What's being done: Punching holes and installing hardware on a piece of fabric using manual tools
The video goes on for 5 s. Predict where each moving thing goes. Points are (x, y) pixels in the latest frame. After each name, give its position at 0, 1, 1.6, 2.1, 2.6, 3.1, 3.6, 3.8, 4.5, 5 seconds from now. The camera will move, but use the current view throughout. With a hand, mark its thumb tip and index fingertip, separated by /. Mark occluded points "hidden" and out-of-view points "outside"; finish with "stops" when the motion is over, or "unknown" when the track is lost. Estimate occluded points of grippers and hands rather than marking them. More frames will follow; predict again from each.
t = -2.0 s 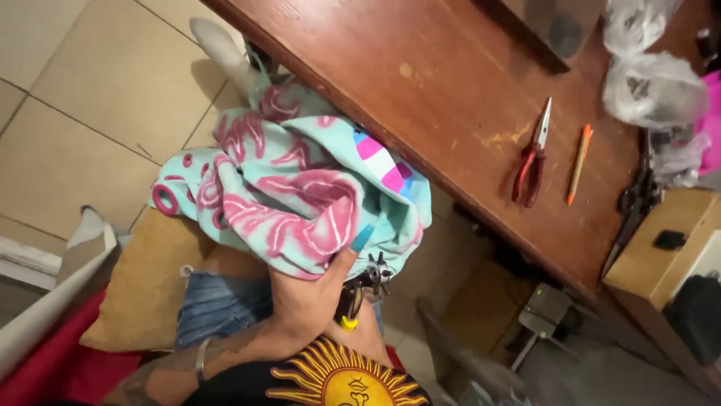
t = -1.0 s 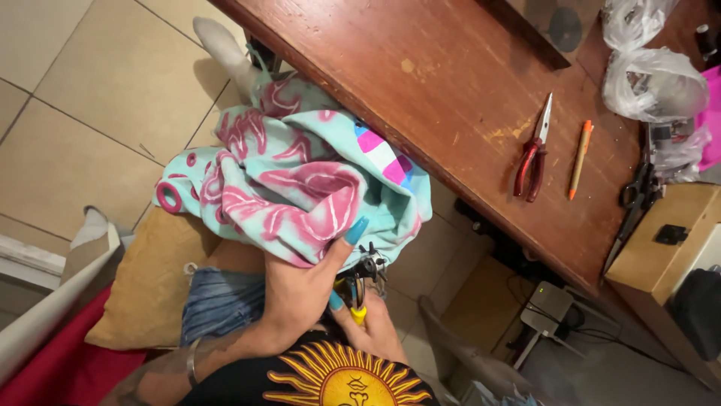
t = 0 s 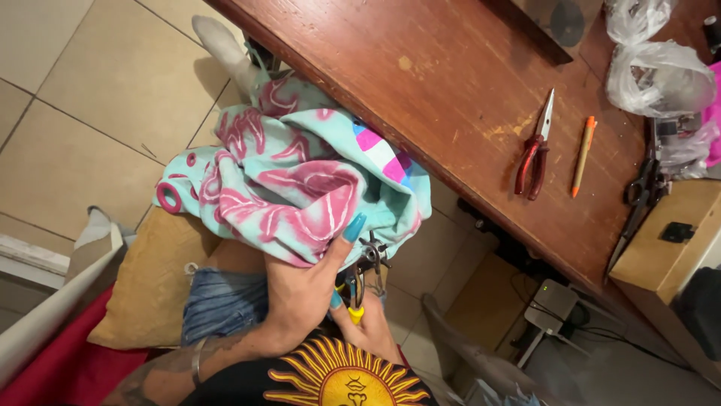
left hand: (346, 235)/(323, 212) (359, 231)/(335, 208) (360, 236)/(339, 210) (364, 230)/(347, 212) (354, 238)/(329, 215) (351, 240)/(330, 217) (359, 242)/(328, 221) (357, 241)/(333, 220) (361, 241)/(334, 220) (359, 245)/(336, 213)
right hand: (332, 299)/(347, 315) (338, 288)/(352, 308) (339, 302)/(337, 294) (335, 303)/(338, 300) (343, 297)/(338, 286) (346, 305)/(347, 282) (342, 300)/(355, 317) (345, 304)/(352, 312) (348, 307)/(352, 293) (346, 293)/(343, 292)

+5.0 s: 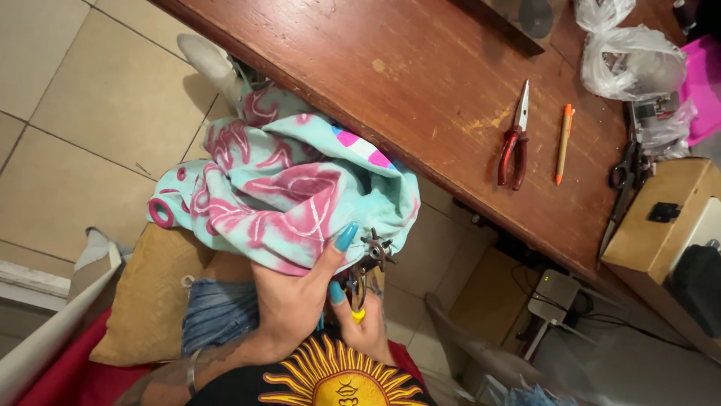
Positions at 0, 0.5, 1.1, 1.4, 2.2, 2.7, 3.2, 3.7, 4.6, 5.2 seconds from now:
left hand: (340, 244)/(316, 215) (350, 234)/(335, 208) (341, 238)/(320, 211) (344, 238)/(321, 218) (341, 231)/(327, 213) (343, 240)/(338, 224) (339, 244)/(324, 225) (333, 247)/(318, 242) (335, 237)/(320, 218) (335, 240)/(325, 232)
right hand: (336, 293)/(334, 292) (315, 330)/(321, 284) (338, 298)/(333, 278) (321, 324)/(325, 300) (332, 314)/(333, 315) (338, 307)/(336, 301) (337, 313)/(328, 299) (337, 311)/(345, 315) (339, 309)/(350, 317) (337, 311)/(351, 321)

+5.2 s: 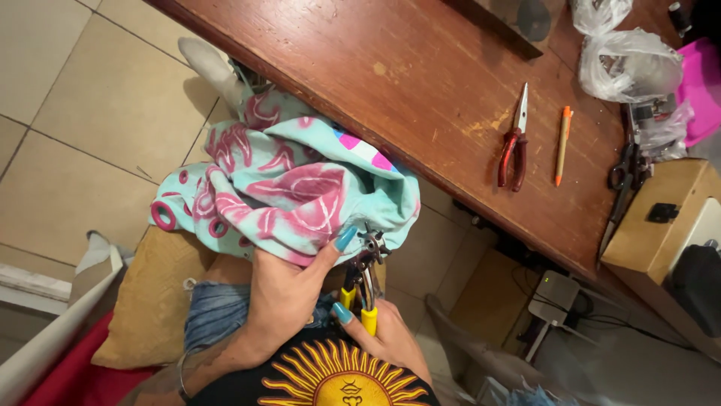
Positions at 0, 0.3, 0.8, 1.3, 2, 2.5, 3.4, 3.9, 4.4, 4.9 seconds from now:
left hand: (339, 241)/(328, 233) (340, 241)/(328, 241) (340, 244)/(329, 249) (352, 234)/(341, 217) (358, 220)/(350, 190) (352, 231)/(338, 203) (352, 232)/(350, 214) (354, 230)/(350, 209) (352, 231)/(342, 207) (350, 227)/(347, 201)
right hand: (341, 312)/(354, 321) (343, 309)/(359, 321) (343, 307)/(353, 316) (338, 308)/(329, 301) (343, 315)/(330, 310) (345, 315)/(334, 312) (353, 314)/(335, 307) stops

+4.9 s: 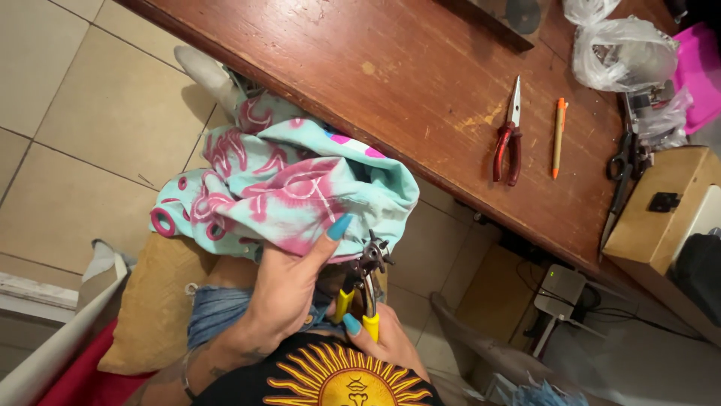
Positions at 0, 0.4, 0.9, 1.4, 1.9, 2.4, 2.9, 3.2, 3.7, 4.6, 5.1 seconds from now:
left hand: (339, 229)/(337, 202) (339, 238)/(341, 218) (345, 234)/(346, 206) (336, 242)/(329, 218) (335, 235)/(331, 207) (334, 237)/(344, 213) (341, 240)/(334, 215) (343, 232)/(341, 198) (336, 235)/(332, 211) (328, 250)/(300, 278) (337, 251)/(307, 259)

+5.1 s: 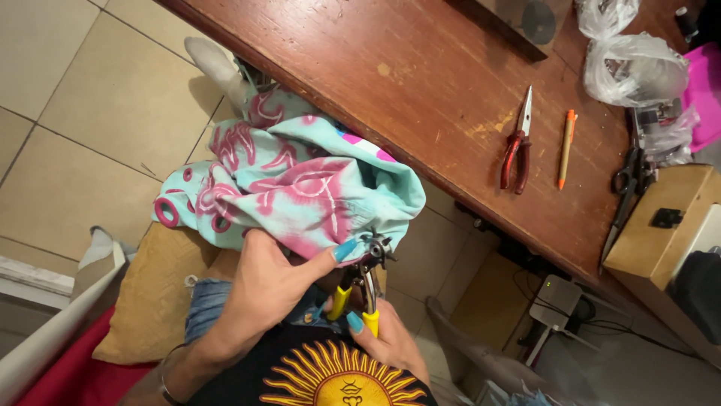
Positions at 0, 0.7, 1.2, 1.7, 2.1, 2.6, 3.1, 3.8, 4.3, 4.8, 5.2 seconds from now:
left hand: (348, 250)/(316, 257) (334, 245)/(299, 275) (339, 251)/(294, 263) (340, 246)/(338, 203) (341, 241)/(340, 222) (344, 239)/(347, 221) (344, 240)/(341, 207) (363, 221)/(345, 198) (364, 219)/(341, 220) (352, 218)/(321, 214) (349, 216)/(327, 204)
right hand: (350, 319)/(326, 309) (351, 315)/(338, 318) (349, 317)/(333, 311) (354, 321)/(336, 312) (354, 321)/(337, 308) (357, 316)/(332, 302) (358, 321)/(335, 311) (356, 323)/(338, 322) (350, 318)/(334, 313) stops

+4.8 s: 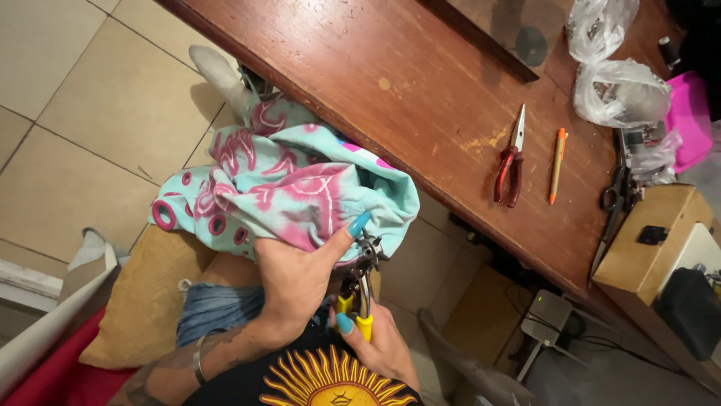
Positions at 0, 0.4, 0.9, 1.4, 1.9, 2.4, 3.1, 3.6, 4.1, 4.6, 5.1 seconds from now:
left hand: (351, 224)/(320, 219) (348, 221)/(326, 209) (343, 232)/(318, 212) (339, 231)/(312, 225) (337, 231)/(315, 227) (343, 243)/(322, 242) (339, 245)/(322, 258) (346, 247)/(337, 240) (356, 234)/(336, 203) (366, 226)/(360, 212) (362, 217)/(356, 203)
right hand: (343, 318)/(332, 321) (345, 317)/(330, 319) (343, 317)/(323, 320) (340, 318)/(324, 319) (341, 317)/(324, 318) (342, 318)/(328, 322) (328, 311)/(328, 307) (336, 299)/(345, 316) (339, 311)/(322, 307) (353, 313)/(334, 305) (350, 322)/(328, 312)

